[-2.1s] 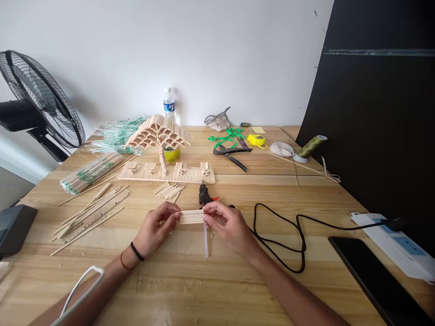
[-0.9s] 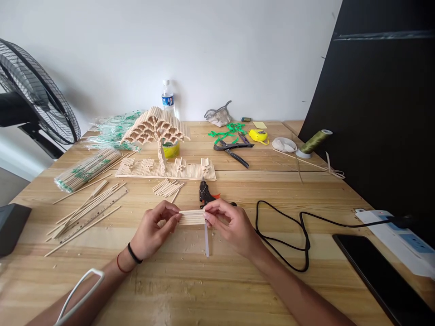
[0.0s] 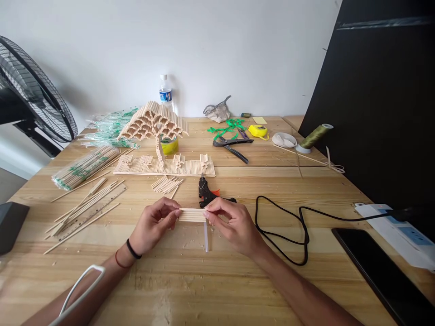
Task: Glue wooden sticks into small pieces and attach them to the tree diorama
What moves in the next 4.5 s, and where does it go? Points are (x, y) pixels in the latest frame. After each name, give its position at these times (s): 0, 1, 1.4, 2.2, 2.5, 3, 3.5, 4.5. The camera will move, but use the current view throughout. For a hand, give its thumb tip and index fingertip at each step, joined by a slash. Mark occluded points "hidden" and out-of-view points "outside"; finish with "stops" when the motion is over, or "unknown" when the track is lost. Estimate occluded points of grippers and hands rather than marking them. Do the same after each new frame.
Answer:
small curved panel of glued wooden sticks: (192, 215) (193, 212) (193, 211) (194, 213) (192, 213) (193, 210) (188, 214) (189, 227)
left hand: (182, 212)/(179, 213) (182, 211)/(179, 213) (183, 212)/(180, 214) (183, 213)/(181, 211) (182, 214)/(179, 216) (181, 212)/(181, 210) (193, 233)/(183, 209) (192, 247)/(197, 211)
right hand: (205, 213)/(209, 220) (205, 211)/(207, 218) (204, 207)/(205, 209) (204, 212)/(209, 215) (203, 211)/(206, 213) (208, 212)/(209, 215) (207, 220)/(194, 226) (191, 248)/(190, 210)

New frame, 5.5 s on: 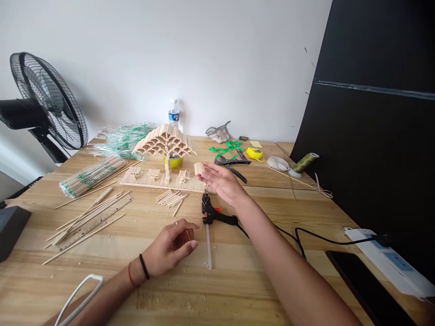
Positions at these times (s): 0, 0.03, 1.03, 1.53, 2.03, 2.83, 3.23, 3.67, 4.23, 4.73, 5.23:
small curved panel of glued wooden sticks: (199, 168) (198, 166) (197, 152) (196, 151) stops
left hand: (197, 241)/(199, 232) (197, 241)/(199, 233) (195, 237)/(198, 234) (190, 166)/(188, 159) (195, 155)/(189, 149) stops
right hand: (202, 174)/(202, 165) (200, 171)/(201, 162) (197, 159)/(199, 147) (196, 158)/(199, 146) (195, 157)/(199, 146) (196, 156)/(197, 144) (196, 155)/(198, 144) (197, 156)/(200, 146) (197, 157)/(198, 145) (200, 153)/(199, 146) (198, 153)/(199, 145)

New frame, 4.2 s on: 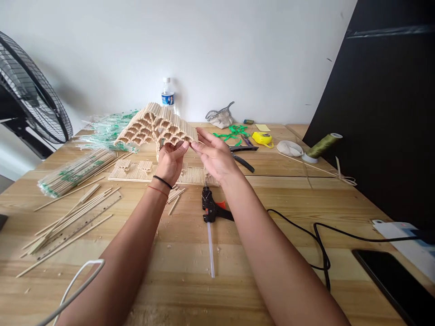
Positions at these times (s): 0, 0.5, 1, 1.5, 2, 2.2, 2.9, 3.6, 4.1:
left hand: (193, 139)/(181, 134) (192, 138)/(179, 134) (191, 139)/(180, 134) (189, 139)/(178, 138) (189, 140)/(177, 138) (189, 141)/(176, 140) (190, 143)/(174, 144) (189, 147)/(173, 143) (190, 149)/(173, 146)
right hand: (191, 144)/(193, 128) (195, 138)/(195, 130) (193, 139)/(195, 129) (194, 138)/(195, 129) (195, 138)/(196, 129) (195, 138)/(196, 129) (196, 138)/(197, 130) (196, 138)/(198, 132) (203, 141)/(205, 138)

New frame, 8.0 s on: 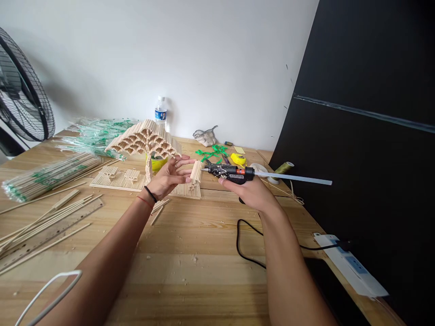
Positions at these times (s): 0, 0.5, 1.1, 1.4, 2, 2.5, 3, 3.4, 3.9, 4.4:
small curved panel of glued wooden sticks: (196, 170) (197, 171) (195, 174) (194, 171) (193, 170) (195, 171) (195, 171) (196, 172) (196, 172) (188, 167)
black hot glue gun: (235, 174) (237, 172) (236, 173) (235, 176) (231, 177) (230, 175) (232, 174) (232, 173) (232, 172) (218, 190)
left hand: (189, 182)/(187, 160) (190, 182)/(189, 160) (188, 181)/(189, 162) (190, 179)/(193, 159) (191, 177)/(193, 158) (191, 179)/(193, 158) (191, 180)/(195, 159) (192, 181)/(195, 160) (191, 181)/(195, 159) (184, 175)/(177, 162)
right hand: (219, 178)/(215, 173) (220, 176)/(217, 172) (216, 178)/(214, 171) (213, 182)/(209, 176) (211, 184)/(206, 178) (211, 181)/(206, 174) (213, 179)/(209, 172) (213, 177)/(210, 169) (214, 177)/(211, 167) (209, 205)/(208, 194)

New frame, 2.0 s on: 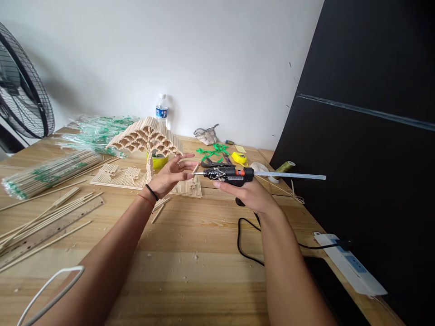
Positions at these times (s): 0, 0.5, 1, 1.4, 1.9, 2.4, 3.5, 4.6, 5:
small curved panel of glued wooden sticks: (195, 168) (196, 170) (197, 169) (197, 171) (197, 171) (190, 165) (182, 155) stops
black hot glue gun: (233, 176) (232, 173) (234, 172) (234, 172) (234, 171) (220, 189) (187, 214) stops
left hand: (193, 176)/(195, 156) (193, 177)/(195, 156) (193, 179)/(196, 157) (193, 179)/(197, 158) (193, 179)/(196, 157) (185, 173)/(179, 160) (183, 161)/(175, 154) stops
right hand: (213, 182)/(207, 176) (213, 179)/(208, 172) (215, 177)/(211, 171) (215, 176)/(212, 167) (216, 175)/(213, 165) (210, 204)/(210, 193) (184, 164)/(186, 150) (184, 162)/(186, 148) (184, 160)/(186, 147)

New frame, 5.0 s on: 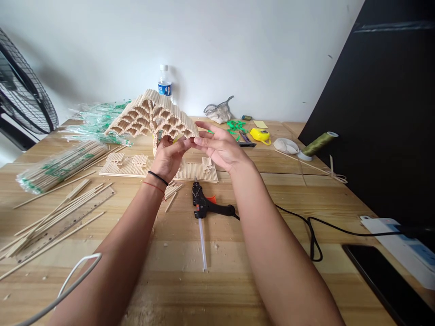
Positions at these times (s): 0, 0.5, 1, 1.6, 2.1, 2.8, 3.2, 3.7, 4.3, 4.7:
small curved panel of glued wooden sticks: (192, 131) (192, 131) (191, 129) (191, 128) (190, 123) stops
left hand: (193, 138)/(180, 134) (192, 139)/(183, 133) (189, 135)/(180, 132) (188, 139)/(173, 139) (197, 176)/(191, 175) (191, 87)/(194, 76) (183, 131)/(194, 108) (186, 129)/(199, 110) (184, 127)/(200, 109) (183, 132)/(195, 114)
right hand: (194, 139)/(195, 124) (193, 139)/(194, 124) (194, 139)/(194, 123) (194, 137)/(195, 120) (192, 137)/(195, 118) (193, 135)/(197, 115) (190, 136)/(194, 117) stops

